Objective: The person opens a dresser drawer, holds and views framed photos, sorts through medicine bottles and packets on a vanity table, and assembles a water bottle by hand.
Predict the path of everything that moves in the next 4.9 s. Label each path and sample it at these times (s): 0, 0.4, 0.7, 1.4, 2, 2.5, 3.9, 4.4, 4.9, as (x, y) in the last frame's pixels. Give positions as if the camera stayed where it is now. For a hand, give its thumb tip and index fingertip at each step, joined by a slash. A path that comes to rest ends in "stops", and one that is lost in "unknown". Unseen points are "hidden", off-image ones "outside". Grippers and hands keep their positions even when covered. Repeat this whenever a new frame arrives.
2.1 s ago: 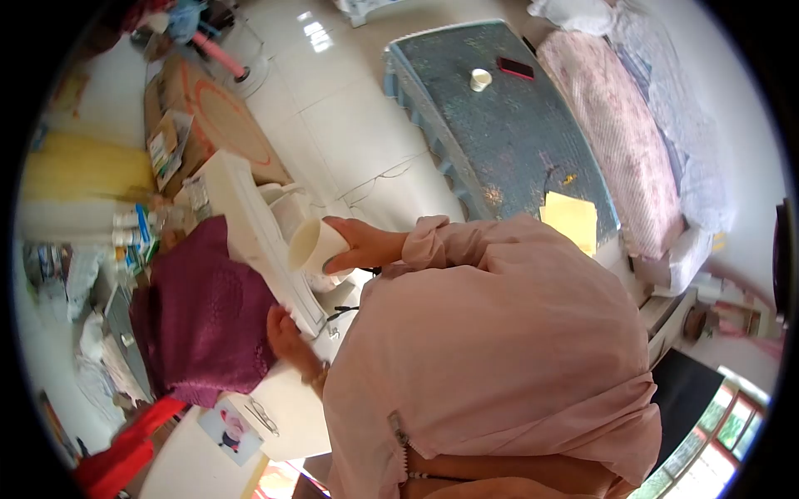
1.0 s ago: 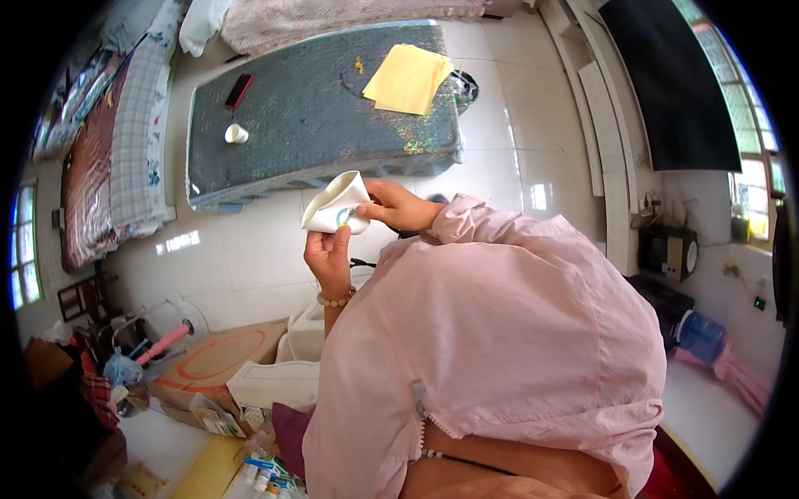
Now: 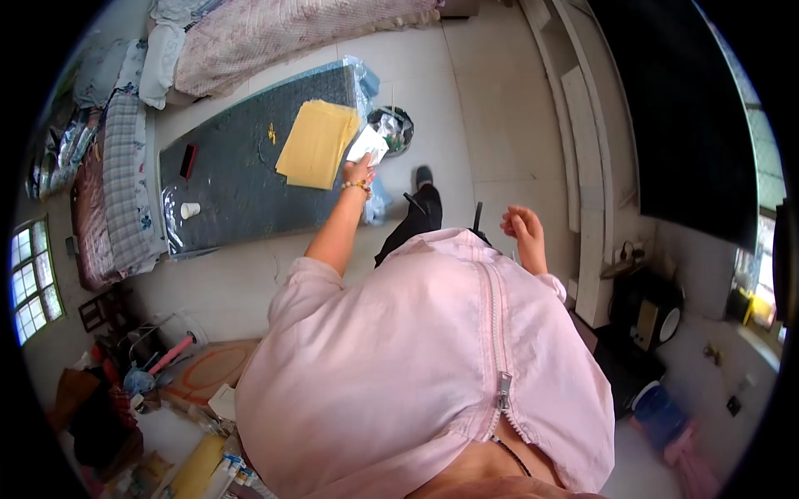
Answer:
white paper cup with green logo: (368, 146) (390, 118) (390, 118) (390, 118) hidden hidden hidden hidden hidden
left hand: (368, 153)/(364, 156) (379, 136)/(379, 144) (370, 50)/(372, 52) unknown
right hand: (514, 216)/(509, 209) (531, 64)/(524, 63) outside outside outside (165, 8)/(163, 13) unknown

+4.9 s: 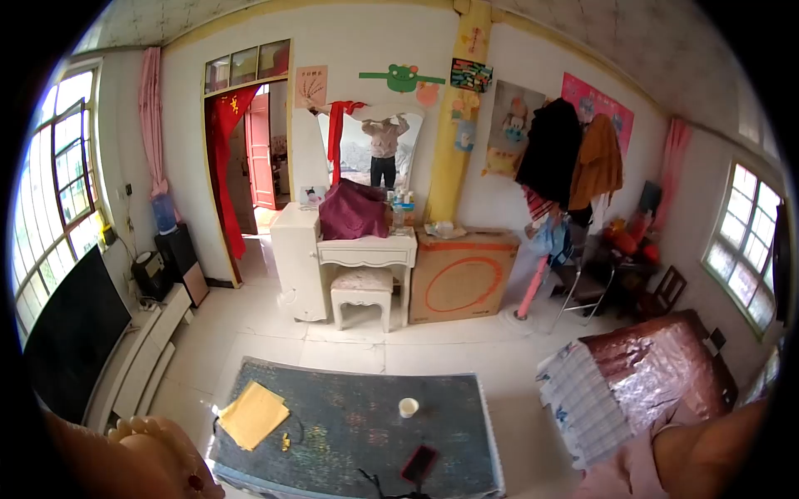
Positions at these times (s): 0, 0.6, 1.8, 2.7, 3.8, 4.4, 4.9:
left hand: (207, 478)/(180, 455) (187, 498)/(163, 492) (565, 473)/(562, 471) (580, 371)/(580, 365) (511, 295)/(510, 285) (465, 282)/(455, 277) (426, 254)/(417, 253)
right hand: (546, 436)/(550, 416) (563, 496)/(584, 486) (637, 467)/(636, 464) (593, 346)/(590, 342) (526, 273)/(526, 272) (469, 255)/(465, 255) (426, 234)/(424, 235)

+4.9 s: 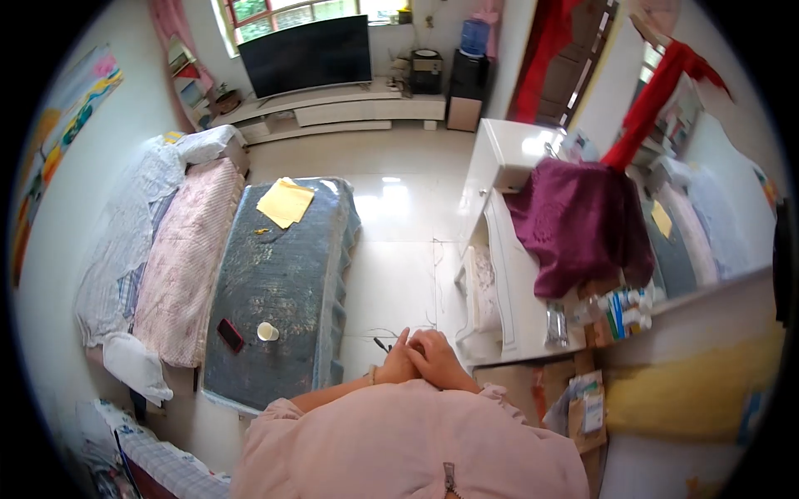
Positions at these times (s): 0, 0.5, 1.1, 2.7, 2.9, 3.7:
left hand: (421, 364)/(426, 346) (414, 276)/(419, 258) (382, 185)/(384, 175) (367, 113)/(378, 114) (379, 122)/(379, 120) (373, 124)/(377, 114)
right hand: (409, 353)/(413, 350) (393, 255)/(394, 254) (358, 156)/(361, 158) (366, 98)/(368, 102) (362, 102)/(365, 106) (359, 97)/(361, 101)

